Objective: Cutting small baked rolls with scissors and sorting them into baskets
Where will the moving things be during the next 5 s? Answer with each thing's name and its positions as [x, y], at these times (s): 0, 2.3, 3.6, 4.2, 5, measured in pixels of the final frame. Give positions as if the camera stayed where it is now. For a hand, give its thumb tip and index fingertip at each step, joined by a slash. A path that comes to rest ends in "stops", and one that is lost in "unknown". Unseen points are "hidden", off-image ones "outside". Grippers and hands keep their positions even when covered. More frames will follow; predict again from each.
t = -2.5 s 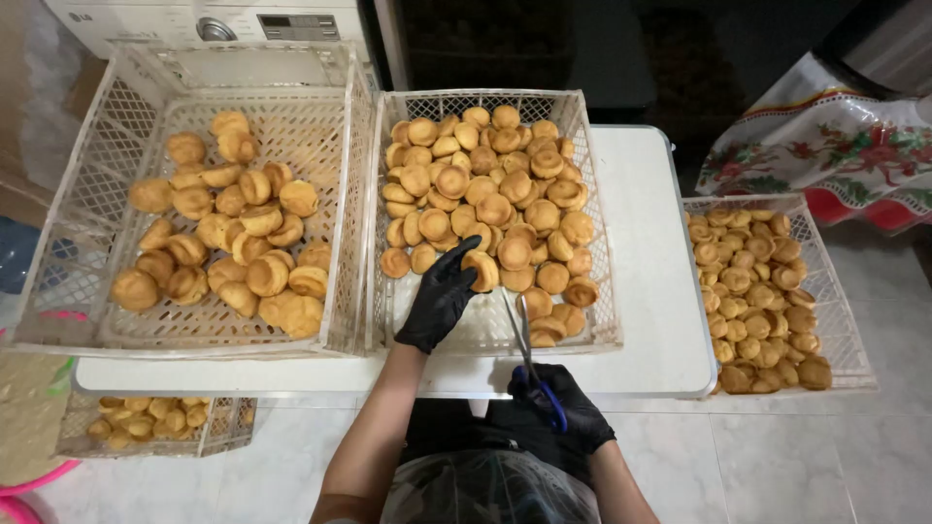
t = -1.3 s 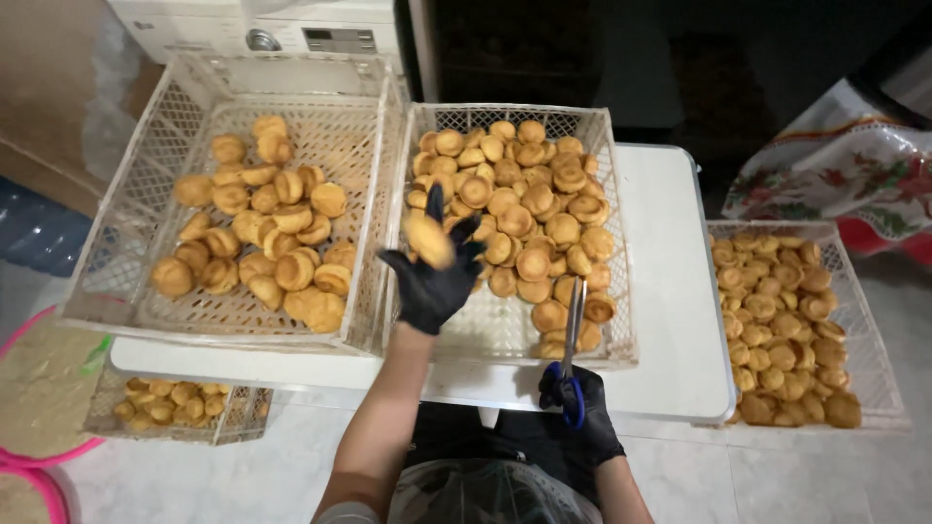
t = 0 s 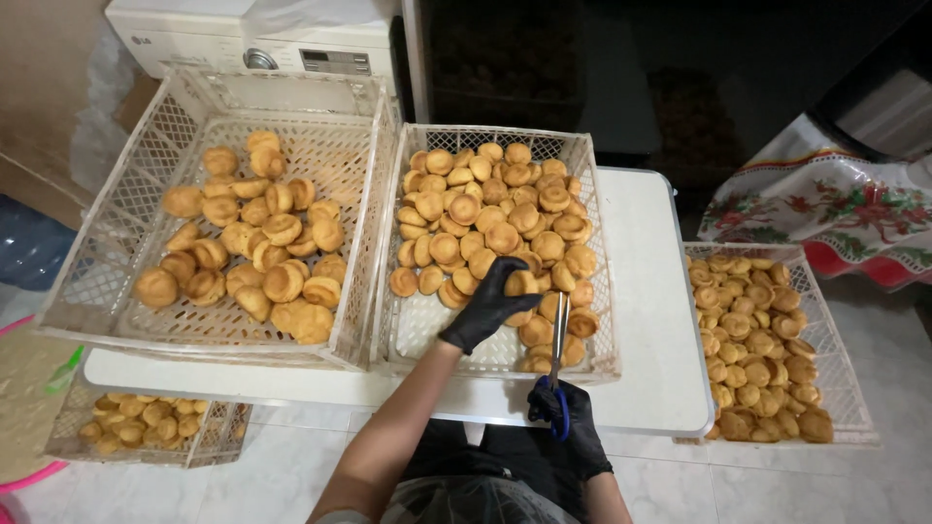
blue-handled scissors: [555, 373] [556, 380] [547, 387] [546, 387] [524, 393]
small golden baked roll: [521, 285] [338, 204] hidden hidden hidden
small golden baked roll: hidden hidden hidden [511, 299] [486, 298]
left hand: [538, 300]/[528, 270] [494, 271]/[484, 235] [568, 340]/[545, 335] [510, 305]/[502, 265] [480, 297]/[484, 268]
right hand: [536, 388]/[535, 391] [524, 408]/[531, 401] [535, 408]/[524, 407] [528, 400]/[521, 408] [517, 409]/[520, 420]

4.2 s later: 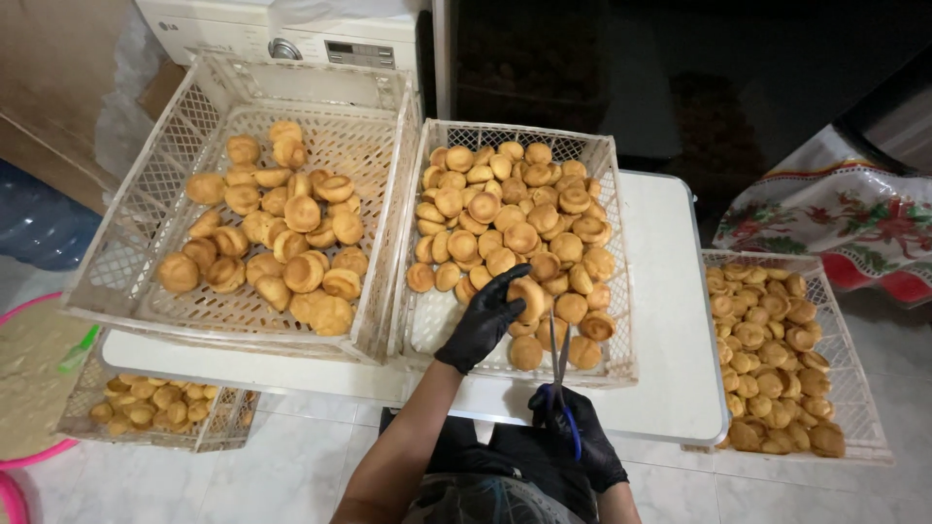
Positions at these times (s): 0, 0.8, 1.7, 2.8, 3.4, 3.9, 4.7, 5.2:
blue-handled scissors: [559, 387] [538, 392] [531, 391] [549, 381] [527, 398] [528, 395] [556, 381] [553, 379]
small golden baked roll: [527, 298] [503, 296] [523, 335] hidden hidden hidden hidden hidden
small golden baked roll: hidden hidden hidden [512, 280] [495, 298] [523, 333] hidden hidden
left hand: [526, 303]/[520, 264] [497, 295]/[501, 266] [520, 331]/[527, 308] [522, 286]/[525, 263] [498, 300]/[499, 269] [525, 333]/[531, 305] [519, 293]/[517, 252] [532, 285]/[522, 238]
right hand: [540, 400]/[534, 407] [531, 408]/[532, 419] [518, 415]/[522, 416] [537, 388]/[545, 410] [524, 430]/[524, 400] [518, 426]/[525, 397] [532, 399]/[531, 405] [537, 385]/[535, 397]

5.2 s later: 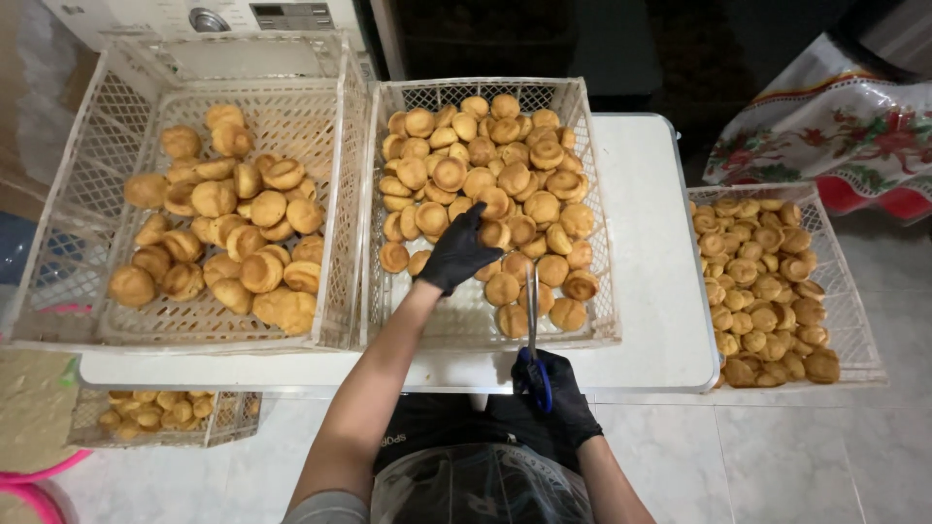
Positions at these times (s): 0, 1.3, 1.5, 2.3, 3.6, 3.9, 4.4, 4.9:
blue-handled scissors: [533, 346] [521, 349] [529, 344] [525, 345] [500, 360] [515, 359] [521, 351] [514, 351]
small golden baked roll: [494, 233] [481, 297] [331, 199] hidden hidden hidden hidden hidden
small golden baked roll: hidden hidden hidden [475, 266] [481, 298] [471, 312] hidden hidden
small golden baked roll: hidden [443, 277] [443, 277] [425, 307] [412, 275] stops
left hand: [503, 252]/[487, 203] [484, 313]/[482, 266] [466, 271]/[440, 208] [463, 258]/[481, 238] [478, 302]/[491, 276] [466, 313]/[477, 288] [448, 317]/[464, 292] [440, 315]/[444, 299]
right hand: [518, 355]/[517, 367] [505, 380]/[504, 371] [509, 364]/[513, 371] [509, 366]/[516, 370] [501, 391]/[502, 366] [500, 376]/[508, 384] [508, 371]/[510, 374] [498, 372]/[500, 376]

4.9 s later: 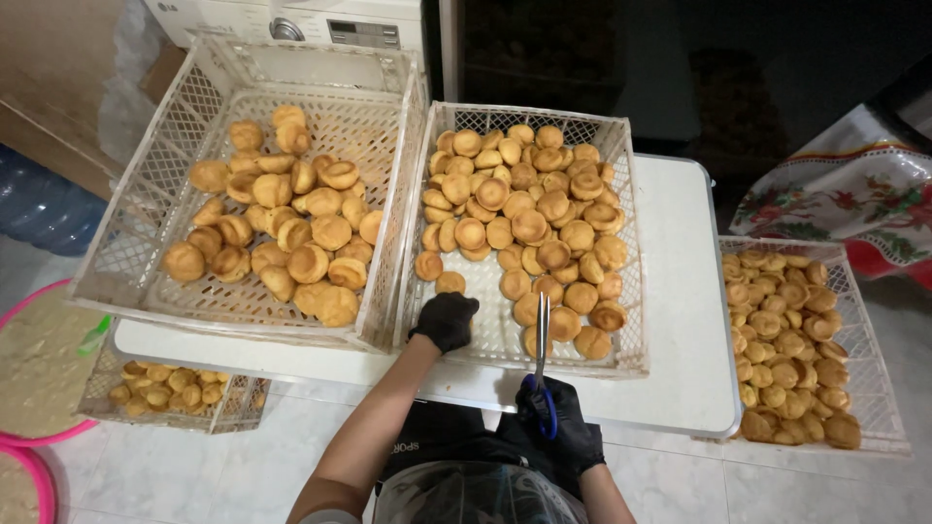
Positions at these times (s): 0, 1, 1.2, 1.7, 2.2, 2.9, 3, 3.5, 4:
blue-handled scissors: [540, 371] [526, 376] [522, 378] [525, 381] [534, 375] [546, 365] [550, 366] [544, 365] [530, 379]
small golden baked roll: hidden [497, 286] [490, 280] [513, 313] [514, 325] hidden hidden hidden hidden
small golden baked roll: [450, 284] [450, 284] [450, 284] [450, 284] [450, 284] [450, 284] [450, 284] [468, 334] [474, 336]
left hand: [468, 328]/[473, 313] [503, 305]/[490, 263] [501, 306]/[481, 256] [518, 343]/[513, 292] [518, 346]/[523, 297] [495, 245]/[479, 212] [491, 244]/[477, 212] [476, 319]/[475, 281] [487, 290]/[479, 264]
right hand: [523, 391]/[524, 394] [510, 410]/[512, 395] [511, 406]/[513, 388] [515, 402]/[515, 378] [519, 387]/[531, 403] [529, 387]/[536, 387] [531, 380]/[536, 389] [525, 387]/[531, 389] [527, 408]/[528, 384]

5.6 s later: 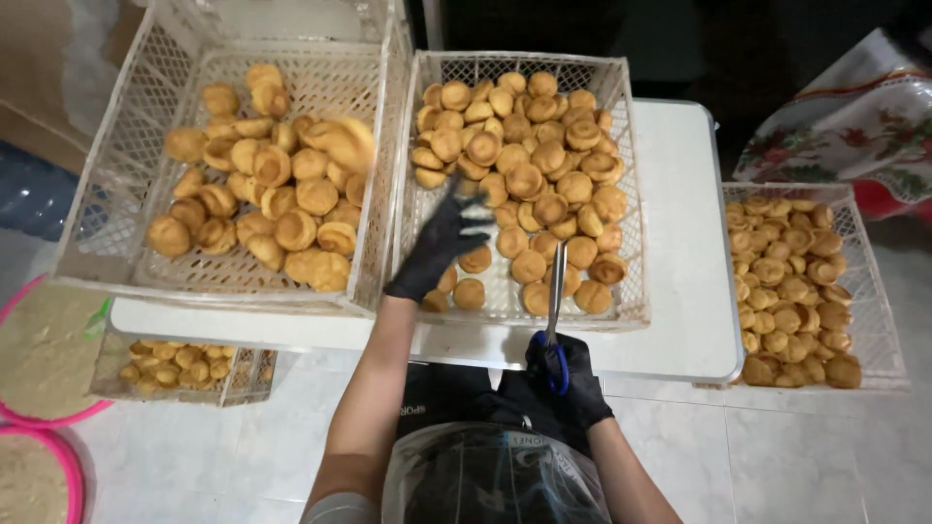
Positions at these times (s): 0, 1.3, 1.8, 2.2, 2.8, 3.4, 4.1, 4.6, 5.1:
blue-handled scissors: [552, 326] [520, 352] [513, 348] [539, 331] [530, 337] [531, 338] [524, 341] [504, 356] [508, 356]
small golden baked roll: hidden [479, 253] [502, 297] [400, 165] hidden hidden hidden hidden hidden
small golden baked roll: hidden hidden hidden hidden hidden hidden [457, 267] [461, 264] [494, 300]
left hand: [478, 239]/[463, 186] [490, 280]/[465, 230] [509, 328]/[500, 259] [466, 254]/[445, 197] [442, 284]/[440, 277] [444, 285]/[452, 258] [458, 271]/[455, 238] [472, 290]/[445, 242] [500, 328]/[488, 268]
right hand: [530, 347]/[532, 341] [516, 378]/[524, 378] [502, 377]/[517, 378] [523, 351]/[528, 362] [514, 356]/[526, 371] [517, 364]/[523, 372] [510, 367]/[506, 360] [499, 385]/[503, 370] [492, 384]/[501, 382]

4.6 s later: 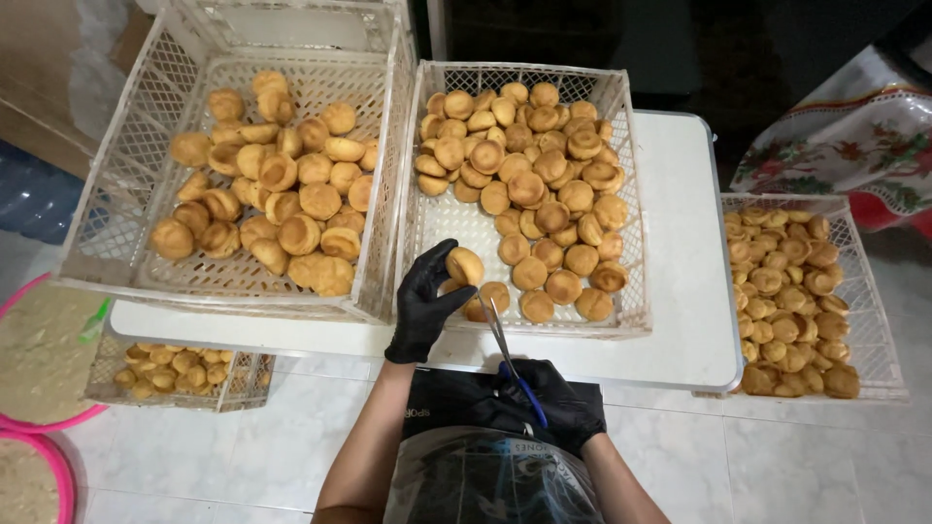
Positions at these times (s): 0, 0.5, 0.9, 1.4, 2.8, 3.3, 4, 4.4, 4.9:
blue-handled scissors: [507, 360] [511, 359] [532, 343] [525, 343] [519, 353] [513, 355] [526, 341] [535, 337] [533, 337]
small golden baked roll: [465, 266] [497, 302] [434, 251] hidden hidden hidden hidden hidden hidden
small golden baked roll: hidden hidden [456, 297] [464, 296] [481, 264] [497, 294] [480, 270] [311, 180] hidden
left hand: [476, 293]/[449, 244] [503, 330]/[492, 270] [464, 290]/[453, 231] [467, 317]/[471, 287] [487, 285]/[468, 244] [505, 322]/[494, 265] [465, 280]/[469, 236] [499, 285]/[503, 241] [505, 285]/[496, 254]
right hand: [501, 388]/[505, 374] [495, 387]/[504, 385] [516, 357]/[518, 375] [511, 364]/[514, 374] [526, 369]/[531, 360] [496, 387]/[500, 375] [512, 360]/[518, 371] [509, 360]/[517, 357] [513, 354]/[516, 358]

